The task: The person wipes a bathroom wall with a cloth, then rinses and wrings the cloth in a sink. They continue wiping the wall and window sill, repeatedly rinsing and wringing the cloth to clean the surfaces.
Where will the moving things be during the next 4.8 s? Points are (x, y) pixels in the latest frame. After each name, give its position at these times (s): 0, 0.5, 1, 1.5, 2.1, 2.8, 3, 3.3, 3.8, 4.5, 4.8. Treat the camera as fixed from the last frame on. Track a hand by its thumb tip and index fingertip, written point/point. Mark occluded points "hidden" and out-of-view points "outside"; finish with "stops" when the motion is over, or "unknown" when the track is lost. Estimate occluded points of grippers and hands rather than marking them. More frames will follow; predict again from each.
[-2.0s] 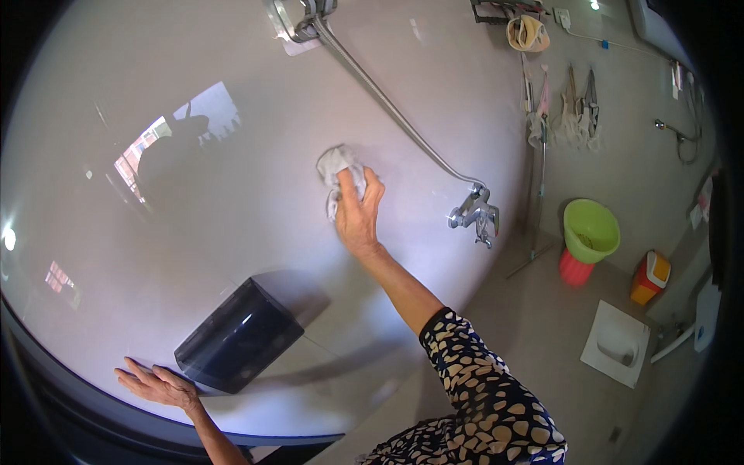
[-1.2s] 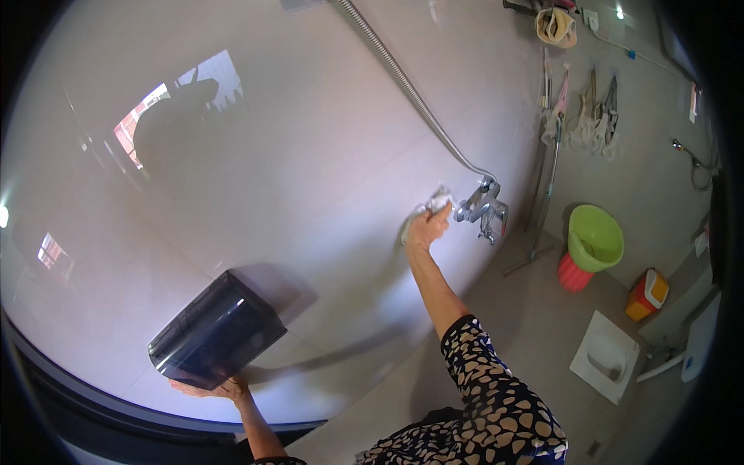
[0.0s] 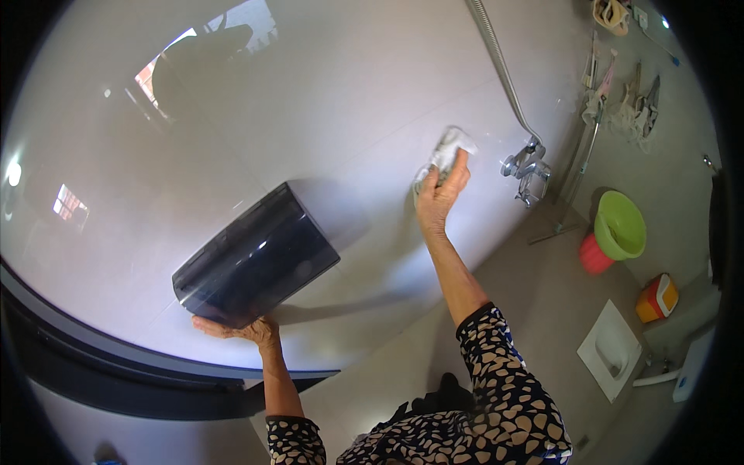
white cleaning cloth: (446, 153) (365, 217) (440, 238) (358, 260) (277, 326) (294, 365) (330, 346) (392, 306) (394, 424) (413, 439) (413, 443)
left hand: (257, 299)/(200, 321) (274, 296)/(204, 315) (285, 299)/(216, 303) (272, 308)/(216, 310) (318, 398)/(285, 400) (367, 415)/(351, 419) (387, 420)/(372, 424) (401, 432)/(389, 437) (383, 426)/(377, 413) (397, 449)/(399, 444) (398, 451)/(396, 447)
right hand: (433, 173)/(462, 150) (372, 232)/(370, 217) (435, 240)/(456, 230) (351, 272)/(358, 253) (288, 333)/(278, 338) (305, 366)/(300, 365) (342, 346)/(332, 345) (397, 309)/(390, 310) (406, 413)/(383, 429) (326, 324)/(299, 338) (301, 339)/(277, 347)

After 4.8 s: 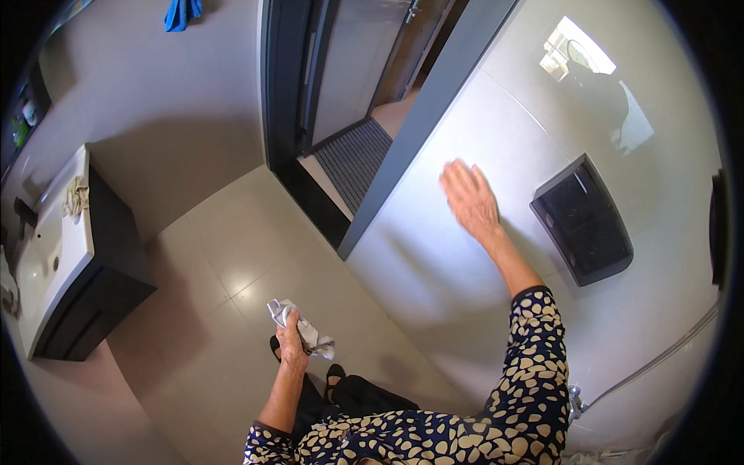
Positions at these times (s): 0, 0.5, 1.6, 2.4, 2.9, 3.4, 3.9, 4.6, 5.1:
white cleaning cloth: (302, 329) (327, 298) (460, 246) (488, 275) (454, 206) (441, 245) (474, 319) (258, 252) (254, 217)
left hand: (295, 311)/(294, 311) (321, 280)/(324, 275) (314, 302)/(322, 302) (342, 327)/(344, 325) (320, 321)/(321, 322) (303, 313)/(306, 315) (271, 310)/(275, 312) (209, 253)/(215, 255) (199, 216)/(207, 219)
right hand: (452, 199)/(445, 175) (346, 299)/(341, 266) (439, 252)/(432, 244) (476, 285)/(468, 277) (434, 214)/(422, 201) (426, 263)/(421, 257) (464, 313)/(464, 312) (275, 208)/(269, 210) (269, 178)/(269, 177)

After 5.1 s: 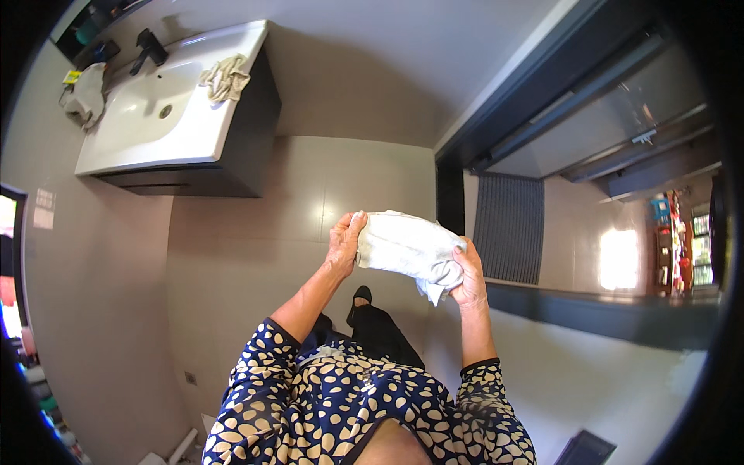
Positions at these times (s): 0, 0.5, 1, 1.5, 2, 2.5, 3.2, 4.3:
white cleaning cloth: (410, 250) (382, 208) (267, 125) (159, 94) (153, 115) (153, 115) (171, 115) (162, 115)
left hand: (363, 214)/(367, 221) (326, 201)/(321, 210) (228, 129)/(243, 126) (135, 111)/(128, 113) (139, 127)/(144, 127) (147, 133)/(149, 140) (151, 121)/(157, 130) (164, 108)/(172, 110)
right hand: (456, 246)/(455, 240) (425, 174)/(417, 175) (254, 81)/(250, 79) (155, 77)/(158, 68) (151, 41)/(144, 32) (155, 38)/(149, 31) (185, 103)/(194, 95) (157, 102)/(164, 101)

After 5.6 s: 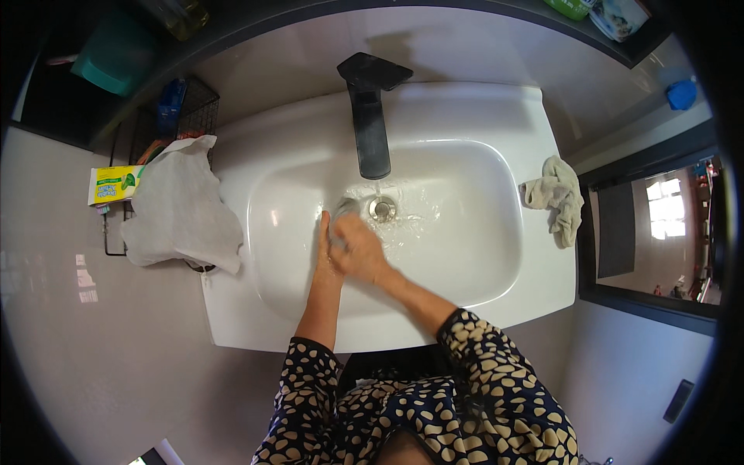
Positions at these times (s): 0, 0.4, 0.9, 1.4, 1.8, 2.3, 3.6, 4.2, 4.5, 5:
white cleaning cloth: (344, 219) (371, 215) (384, 210) (362, 217) (374, 242) (339, 240) (340, 257) stops
left hand: (328, 218)/(349, 218) (367, 214)/(379, 213) (325, 214)/(338, 224) (355, 215)/(371, 211) (364, 221)/(374, 219) (334, 213)/(355, 221) (334, 239)/(331, 243) stops
right hand: (335, 243)/(338, 231) (367, 198)/(370, 206) (425, 192)/(434, 188) (336, 218)/(351, 223) (371, 212)/(375, 215) (345, 232)/(348, 227) (395, 202)/(398, 202) (394, 208)/(397, 205) (396, 208)/(396, 202) (394, 215)/(392, 209)

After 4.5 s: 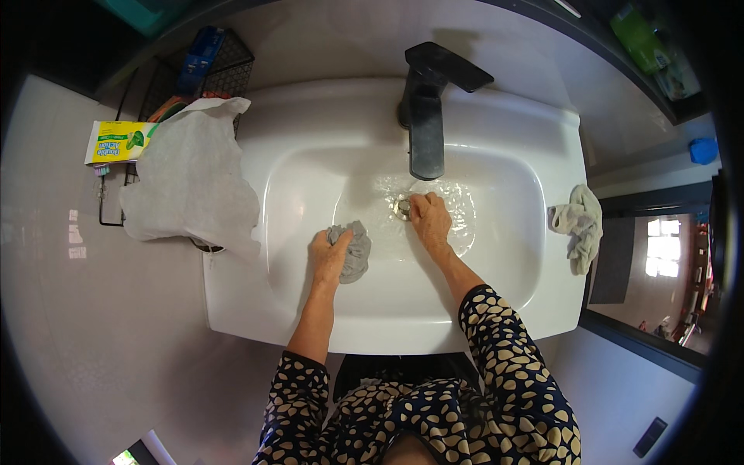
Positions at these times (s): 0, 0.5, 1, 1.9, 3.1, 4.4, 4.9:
white cleaning cloth: (352, 251) (356, 251) (358, 250) (382, 262) (352, 242) (363, 227) (391, 225)
left hand: (350, 232)/(342, 233) (353, 231)/(345, 231) (356, 231)/(346, 230) (384, 240)/(383, 235) (344, 219)/(372, 215) (364, 212)/(375, 209) (366, 214)/(366, 222)
right hand: (414, 207)/(415, 201) (410, 214)/(409, 208) (411, 223)/(408, 218) (383, 270)/(382, 237) (334, 270)/(343, 258) (360, 215)/(367, 216) (406, 222)/(404, 210)

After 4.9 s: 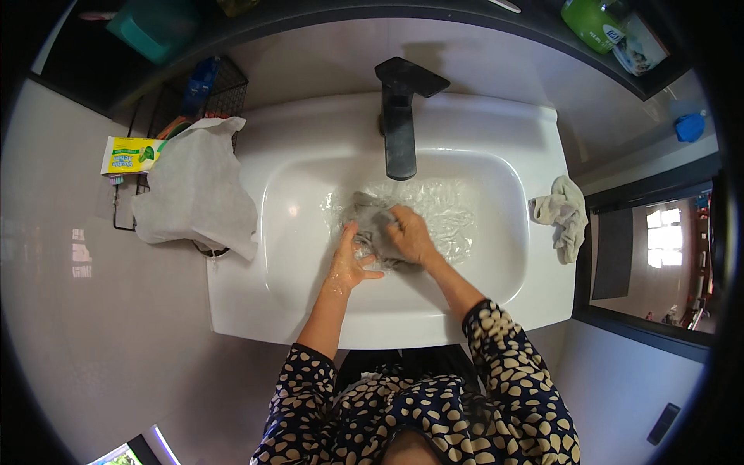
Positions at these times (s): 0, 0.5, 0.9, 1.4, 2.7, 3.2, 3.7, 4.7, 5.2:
white cleaning cloth: (378, 229) (359, 232) (388, 217) hidden (400, 235) (401, 252) (399, 221) (393, 272) hidden
left hand: (354, 220)/(356, 228) (363, 222)/(378, 222) (340, 222)/(340, 230) (360, 226)/(377, 219) (383, 219)/(373, 211) (417, 267)/(415, 256) (413, 246)/(399, 237) (420, 294)/(415, 286) (407, 255)/(403, 251)
right hand: (392, 225)/(389, 214) (349, 233)/(358, 232) (419, 213)/(427, 200) (353, 245)/(361, 239) (396, 218)/(395, 209) (381, 248)/(395, 240) (385, 211)/(396, 216) (370, 244)/(397, 256) (357, 192)/(391, 212)

